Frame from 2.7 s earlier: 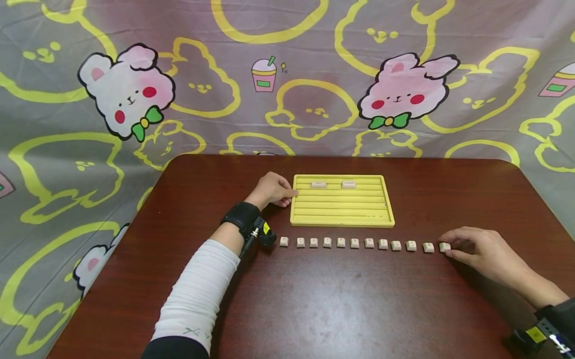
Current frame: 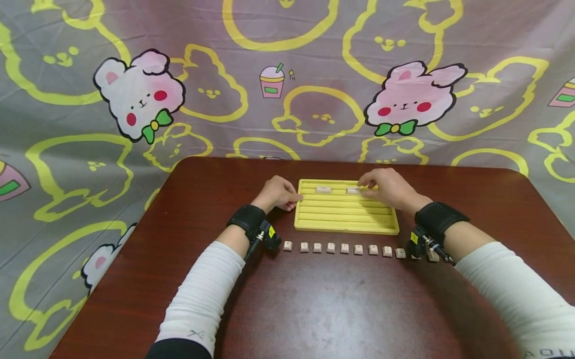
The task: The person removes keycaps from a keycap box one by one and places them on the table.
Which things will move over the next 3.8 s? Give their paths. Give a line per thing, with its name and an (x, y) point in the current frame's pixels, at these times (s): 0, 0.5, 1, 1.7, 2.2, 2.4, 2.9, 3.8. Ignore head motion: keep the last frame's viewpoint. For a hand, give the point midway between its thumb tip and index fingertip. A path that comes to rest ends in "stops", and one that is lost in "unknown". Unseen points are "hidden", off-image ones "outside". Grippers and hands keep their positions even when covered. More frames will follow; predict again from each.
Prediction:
long cream keycap: (353, 190) (353, 191) (353, 190) (355, 190) (358, 196) (360, 199) (371, 208) (391, 220)
right hand: (346, 191) (339, 191) (337, 191) (339, 190) (340, 197) (342, 201) (352, 208) (371, 221)

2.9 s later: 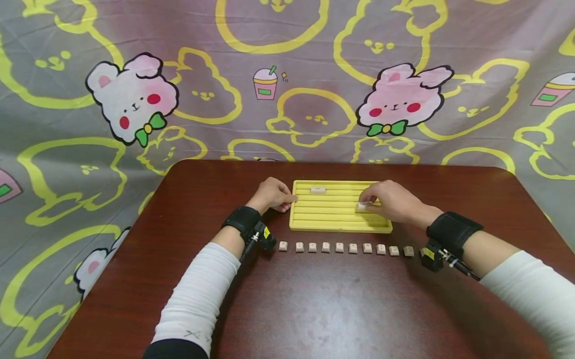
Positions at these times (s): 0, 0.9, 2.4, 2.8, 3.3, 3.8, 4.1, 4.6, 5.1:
long cream keycap: (364, 206) (383, 218) (429, 234) (438, 236) (451, 239) (460, 244) (463, 246) (464, 249) (464, 251)
right hand: (346, 207) (365, 219) (408, 236) (416, 237) (428, 238) (438, 242) (441, 244) (442, 247) (443, 250)

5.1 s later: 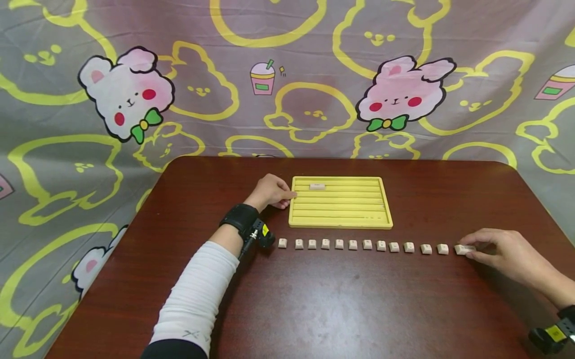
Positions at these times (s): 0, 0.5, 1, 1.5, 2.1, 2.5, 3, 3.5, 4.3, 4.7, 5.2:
right hand: (443, 247) (442, 247) (441, 248) (443, 243) (399, 229) (367, 217) (334, 205) (318, 196) (301, 189) stops

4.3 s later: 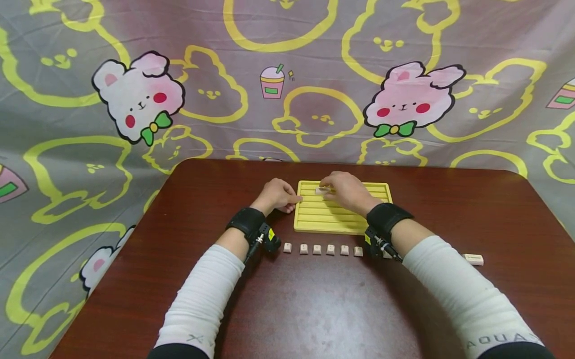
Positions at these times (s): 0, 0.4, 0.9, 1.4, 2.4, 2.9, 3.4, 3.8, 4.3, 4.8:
long cream keycap: (323, 191) (322, 191) (322, 191) (322, 191) (334, 195) (338, 205) (349, 214) (360, 223) (372, 225) (394, 233)
right hand: (308, 193) (305, 192) (305, 192) (305, 192) (317, 195) (321, 206) (332, 215) (341, 224) (355, 227) (375, 233)

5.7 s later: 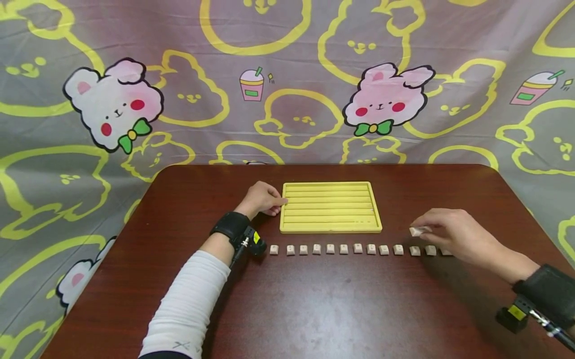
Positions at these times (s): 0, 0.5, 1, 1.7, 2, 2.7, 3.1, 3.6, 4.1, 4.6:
long cream keycap: (418, 231) (436, 233) (454, 236) (477, 239) (480, 241) (477, 248) stops
right hand: (398, 231) (414, 233) (430, 235) (453, 238) (455, 239) (453, 245) stops

